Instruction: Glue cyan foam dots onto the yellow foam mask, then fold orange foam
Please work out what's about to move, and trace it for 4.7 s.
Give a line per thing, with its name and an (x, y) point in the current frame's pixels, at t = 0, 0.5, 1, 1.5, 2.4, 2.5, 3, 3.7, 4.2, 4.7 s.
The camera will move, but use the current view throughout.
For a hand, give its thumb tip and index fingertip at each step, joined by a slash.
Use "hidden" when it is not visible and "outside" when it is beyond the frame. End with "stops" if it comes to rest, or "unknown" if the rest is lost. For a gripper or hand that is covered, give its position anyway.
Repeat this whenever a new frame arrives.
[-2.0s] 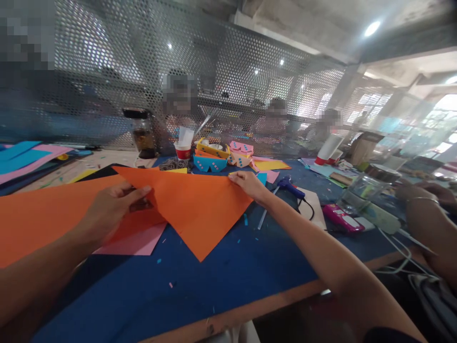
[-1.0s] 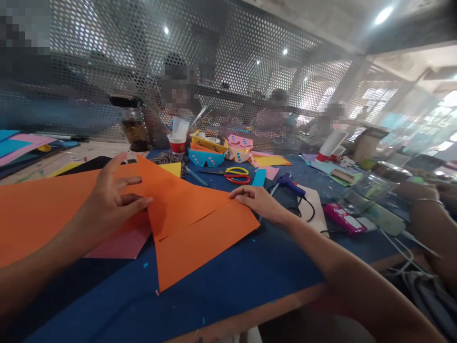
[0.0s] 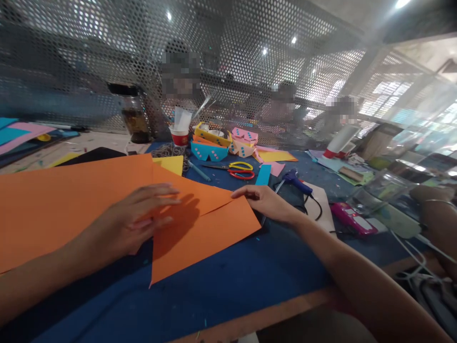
angular cut orange foam piece: (193, 217) (195, 218) (196, 216) (191, 210) (187, 210) (187, 209) (191, 211) (193, 213) (190, 205) (190, 205)
left hand: (169, 214)/(179, 202) (174, 234)/(189, 223) (175, 232)/(189, 224) (162, 230)/(181, 226) (149, 248)/(177, 226) (149, 250)/(177, 226) (153, 234)/(174, 231) (150, 236)/(167, 237) (152, 238)/(165, 233) (160, 225)/(164, 227)
right hand: (240, 200)/(231, 199) (246, 202)/(232, 205) (241, 205)/(231, 210) (242, 205)/(232, 209) (248, 205)/(234, 207) (247, 205)/(235, 207) (247, 205)/(238, 208) (247, 207)/(240, 210) (245, 203)/(241, 208) (238, 205)/(243, 207)

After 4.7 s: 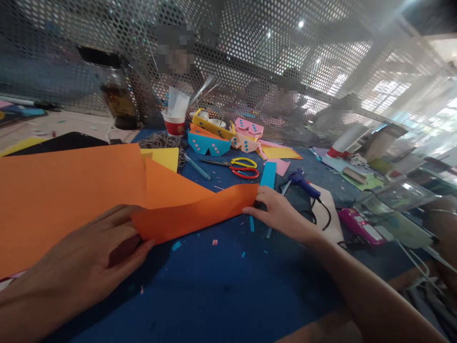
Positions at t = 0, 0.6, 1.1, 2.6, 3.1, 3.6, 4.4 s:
angular cut orange foam piece: (187, 210) (188, 205) (187, 214) (195, 232) (192, 227) (195, 235) (195, 229)
right hand: (242, 210)/(248, 211) (242, 208)/(253, 210) (248, 211)/(248, 211) (254, 218)/(250, 217) (254, 221)/(253, 221) (253, 222)/(254, 221) (261, 219)/(254, 220)

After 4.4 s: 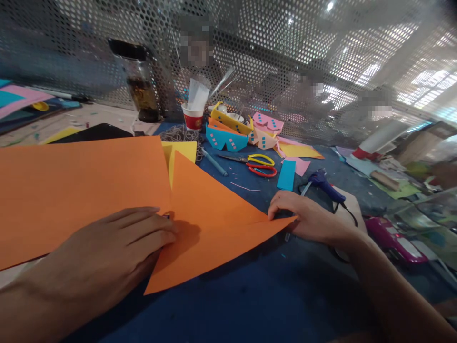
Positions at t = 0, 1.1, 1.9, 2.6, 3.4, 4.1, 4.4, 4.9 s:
angular cut orange foam piece: (211, 224) (208, 205) (207, 199) (207, 202) (213, 201) stops
left hand: (154, 241)/(175, 240) (174, 229)/(160, 239) (173, 231)/(158, 239) (171, 230)/(171, 227) (181, 254)/(192, 233) (185, 265)/(195, 233) (188, 266)/(194, 232) (189, 269)/(196, 231)
right hand: (279, 220)/(271, 221) (265, 213)/(267, 214) (265, 211)/(272, 216) (266, 211)/(273, 216) (271, 216)/(279, 221) stops

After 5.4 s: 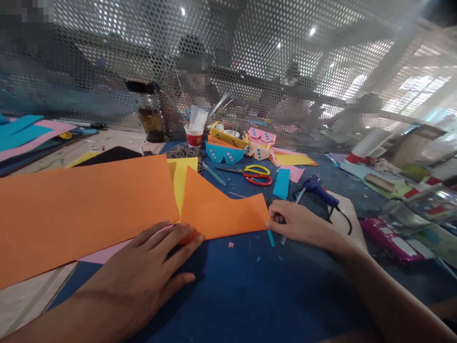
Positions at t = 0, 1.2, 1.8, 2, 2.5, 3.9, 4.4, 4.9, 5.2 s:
right hand: (270, 223)/(277, 224) (232, 253)/(217, 241) (215, 270)/(210, 245) (215, 269)/(212, 245) (226, 259)/(224, 243) (250, 225)/(253, 233) (261, 230)/(253, 230) (274, 227)/(259, 228) (279, 225)/(264, 227)

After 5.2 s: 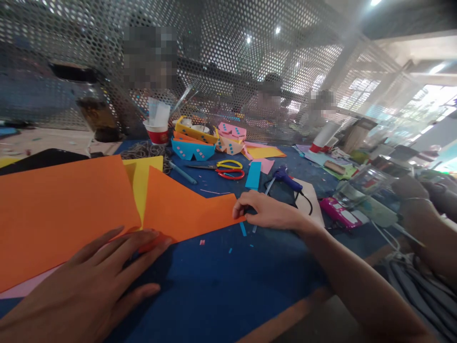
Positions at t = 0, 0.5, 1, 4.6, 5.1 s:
left hand: (155, 278)/(171, 243) (165, 278)/(177, 245) (168, 273)/(181, 241) unknown
right hand: (251, 216)/(237, 220) (211, 235)/(192, 237) (212, 236)/(194, 239) (236, 205)/(224, 206) (215, 208)/(210, 197)

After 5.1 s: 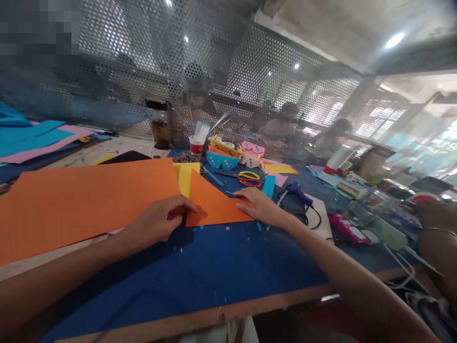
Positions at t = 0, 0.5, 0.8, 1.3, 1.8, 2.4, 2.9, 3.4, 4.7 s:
angular cut orange foam piece: (213, 204) (210, 193) (212, 195) (221, 214) (225, 219) (216, 197) (207, 218) (209, 215) (210, 231)
left hand: (185, 216)/(195, 214) (183, 202)/(187, 182) (187, 201)/(189, 184) (193, 217)/(200, 221) (187, 184)/(193, 180) (235, 167)/(232, 168) (232, 185)/(233, 184) (235, 178)/(232, 177) (237, 184)/(231, 184)
right hand: (237, 206)/(233, 197) (238, 189)/(238, 189) (253, 199)/(247, 201) (264, 215)/(257, 215) (262, 201)/(252, 197) (267, 172)/(261, 169) (246, 167)/(246, 162) (251, 169)/(249, 163) (248, 180)/(245, 177)

